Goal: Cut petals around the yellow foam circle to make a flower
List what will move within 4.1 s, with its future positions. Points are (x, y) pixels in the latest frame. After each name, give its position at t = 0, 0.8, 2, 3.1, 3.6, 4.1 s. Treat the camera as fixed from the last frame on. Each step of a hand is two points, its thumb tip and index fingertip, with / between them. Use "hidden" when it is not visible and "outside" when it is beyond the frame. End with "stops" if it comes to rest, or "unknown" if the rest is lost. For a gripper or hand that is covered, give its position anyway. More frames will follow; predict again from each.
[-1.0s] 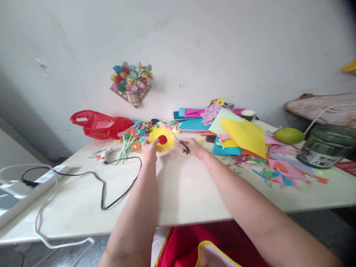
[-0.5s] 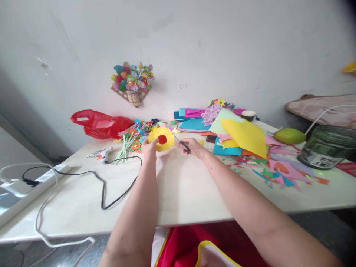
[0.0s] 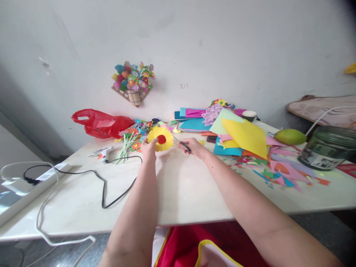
yellow foam flower with red center: (161, 139) (160, 139) (170, 142) (173, 151) stops
left hand: (158, 138)/(153, 138) (157, 139)/(153, 139) (167, 141)/(159, 139) (168, 147)/(169, 139) (169, 149)/(167, 141) (172, 151)/(169, 143)
right hand: (176, 147)/(179, 149) (178, 148)/(181, 150) (180, 142)/(180, 135) (176, 144)/(175, 140) (177, 149)/(177, 148) (177, 150)/(176, 142)

